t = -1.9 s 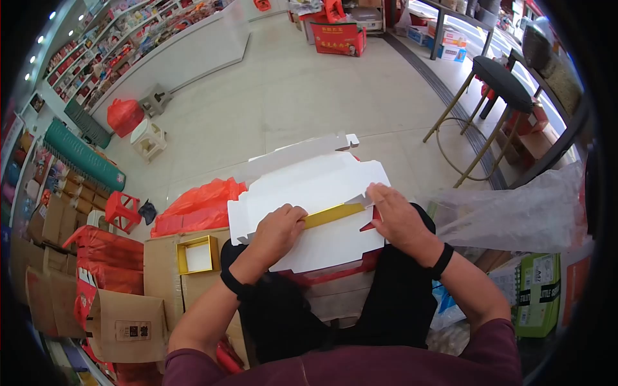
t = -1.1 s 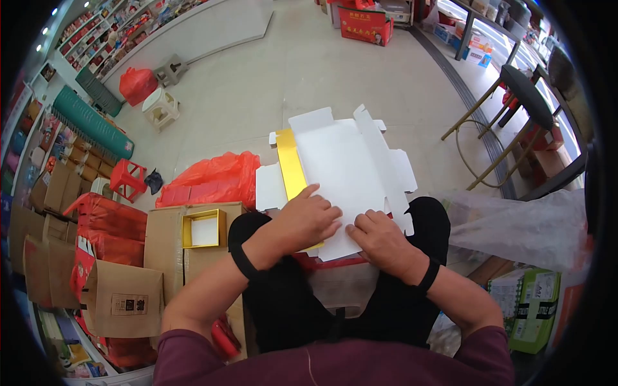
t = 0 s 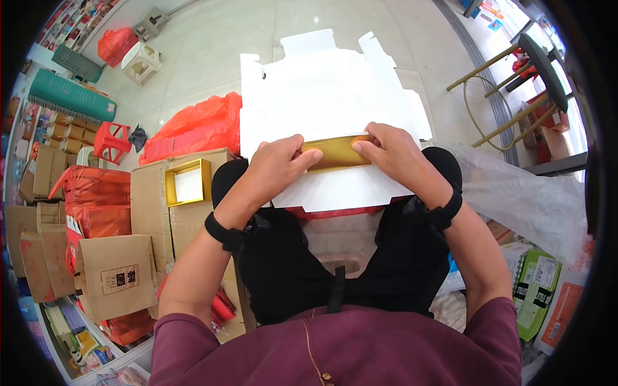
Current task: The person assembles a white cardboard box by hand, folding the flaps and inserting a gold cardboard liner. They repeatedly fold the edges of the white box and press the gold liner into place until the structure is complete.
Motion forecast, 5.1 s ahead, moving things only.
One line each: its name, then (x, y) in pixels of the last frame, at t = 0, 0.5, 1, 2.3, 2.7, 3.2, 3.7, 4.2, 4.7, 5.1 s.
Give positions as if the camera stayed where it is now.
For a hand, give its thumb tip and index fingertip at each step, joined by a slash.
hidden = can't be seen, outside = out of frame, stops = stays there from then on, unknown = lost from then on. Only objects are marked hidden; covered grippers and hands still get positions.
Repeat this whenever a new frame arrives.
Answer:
white and gold cardboard box: (323, 104) (322, 103) (323, 101) (328, 112) (329, 113) (328, 112) (331, 109) (336, 109) (334, 117) (322, 137)
left hand: (317, 153)/(294, 164) (322, 154)/(296, 159) (320, 170)/(319, 144) (314, 162)/(312, 143) (316, 178)/(330, 149) (337, 206)/(335, 168) (330, 207)/(320, 168) (313, 189)/(300, 159) (310, 168)/(314, 159) (304, 220)/(332, 208)
right hand: (358, 144)/(375, 146) (355, 146)/(367, 145) (355, 149)/(365, 139) (364, 152)/(360, 143) (350, 211)/(348, 172) (358, 204)/(353, 170) (359, 204)/(358, 170) (376, 197)/(374, 170) (431, 152)/(417, 147) (385, 151)/(385, 142)

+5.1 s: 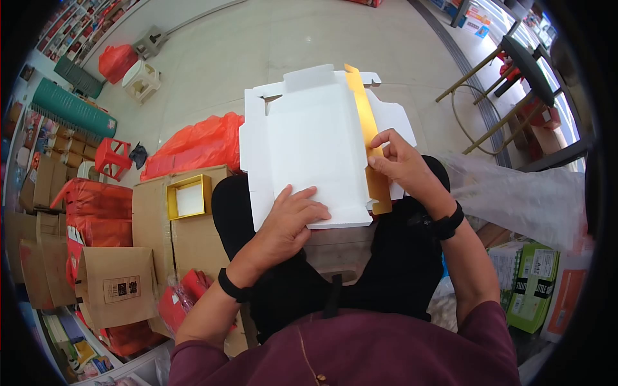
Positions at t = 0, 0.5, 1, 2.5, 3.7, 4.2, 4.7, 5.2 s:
white and gold cardboard box: (314, 150) (320, 149) (333, 163) (326, 155) (328, 155) (331, 148) (333, 148) (337, 151)
left hand: (300, 226)/(325, 214) (269, 177)/(275, 161) (291, 215)/(304, 184) (317, 190)/(327, 172) (297, 192)/(300, 178) (296, 221)/(304, 204) (295, 203)/(316, 173) (303, 203)/(339, 185)
right hand: (371, 160)/(372, 152) (371, 158)/(371, 152) (393, 188)/(372, 166) (355, 187)/(363, 185) (364, 187)/(368, 186) (363, 187)/(367, 185) (362, 185)/(367, 185) (374, 201)/(368, 190)

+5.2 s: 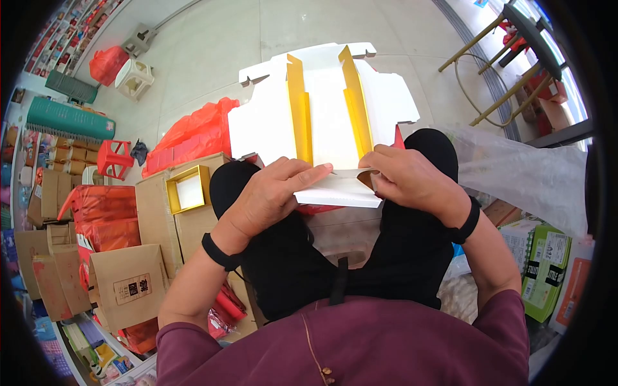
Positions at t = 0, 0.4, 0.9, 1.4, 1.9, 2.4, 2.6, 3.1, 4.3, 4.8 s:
white and gold cardboard box: (329, 130) (329, 127) (329, 123) (327, 116) (324, 120) (323, 122) (323, 119) (320, 137) (313, 131) (312, 129)
left hand: (297, 189)/(333, 168) (293, 189)/(332, 167) (313, 183)/(326, 167) (316, 172)/(304, 139) (319, 186)/(319, 171) (313, 184)/(314, 171) (313, 184)/(315, 170) (338, 183)/(338, 160) (294, 162)/(289, 162) (304, 170)/(296, 168)
right hand: (375, 182)/(368, 171) (377, 187)/(367, 172) (368, 179)/(365, 170) (359, 167)/(365, 136) (361, 181)/(369, 165) (363, 178)/(370, 167) (364, 175)/(368, 168) (318, 244)/(303, 216) (349, 160)/(358, 160) (342, 162)/(352, 160)

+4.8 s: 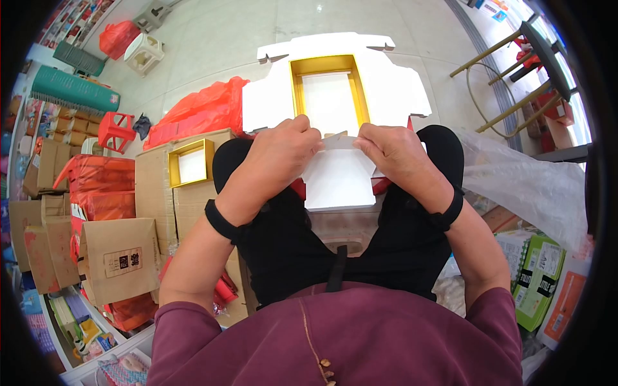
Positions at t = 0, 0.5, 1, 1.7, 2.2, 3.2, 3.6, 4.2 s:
white and gold cardboard box: (329, 108) (331, 105) (331, 104) (333, 107) (335, 105) (344, 105) stops
left hand: (317, 147)/(309, 145) (327, 145)/(333, 126) (329, 146)/(326, 141) (291, 194)/(295, 168) (288, 157)/(313, 131) (321, 148)/(330, 127) (321, 140)/(312, 105) (316, 159)/(319, 148)
right hand: (356, 143)/(365, 144) (357, 143)/(365, 143) (374, 153)/(361, 142) (362, 146)/(368, 144) (362, 145)/(369, 143) (370, 157)/(368, 148) (369, 144)/(375, 116) (364, 159)/(373, 144)

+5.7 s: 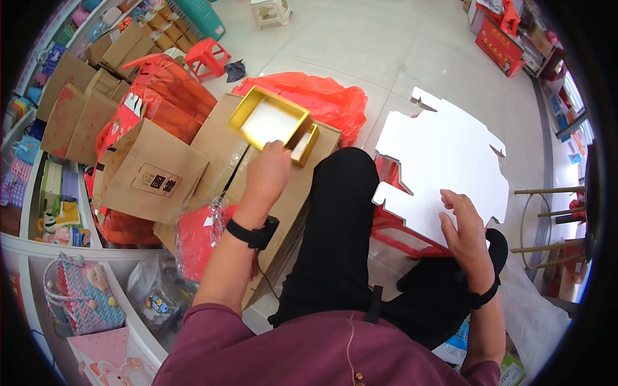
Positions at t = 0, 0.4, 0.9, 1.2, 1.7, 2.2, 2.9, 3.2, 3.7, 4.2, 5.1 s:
white and gold cardboard box: (269, 121) (264, 171) (292, 164) stops
left hand: (289, 152)/(279, 154) (283, 188)/(277, 193) (308, 169)/(298, 160) (402, 226)/(413, 191) (402, 224)/(420, 196) (418, 217)/(430, 206) (435, 185)/(426, 179) (434, 183)/(424, 177) (436, 181)/(426, 177) (440, 198)/(425, 180) (440, 193)/(425, 179)
right hand: (445, 216)/(444, 192) (445, 222)/(444, 203) (465, 239)/(474, 222) (462, 258)/(481, 235) (467, 255)/(480, 237) (474, 251)/(481, 242) (473, 210)/(474, 210) (469, 209)/(474, 209) stops

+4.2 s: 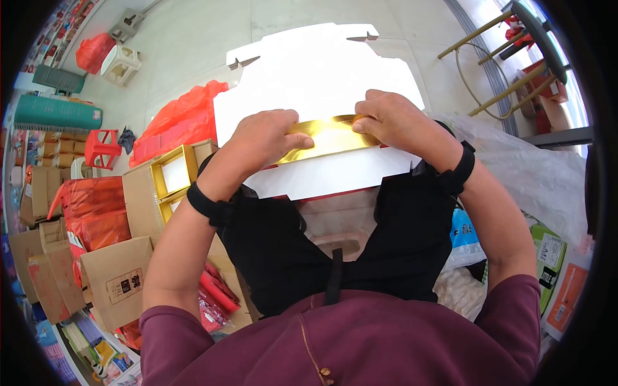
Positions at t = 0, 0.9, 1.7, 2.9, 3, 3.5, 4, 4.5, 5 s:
white and gold flat box blank: (317, 91) (316, 90) (316, 89) (316, 83) (315, 80) (315, 81) (315, 82) (316, 76) (323, 80)
left hand: (312, 144)/(286, 137) (311, 138)/(288, 135) (312, 141)/(321, 121) (302, 142)/(314, 122) (300, 131)/(311, 113) (300, 139)/(313, 111) (297, 165)/(286, 129) (295, 131)/(291, 96) (271, 127)/(285, 121)
right hand: (357, 126)/(367, 123) (358, 124)/(367, 123) (358, 126)/(364, 122) (364, 128)/(359, 120) (360, 115)/(353, 108) (354, 120)/(341, 102) (361, 149)/(357, 114) (380, 143)/(378, 112) (428, 117)/(426, 84)

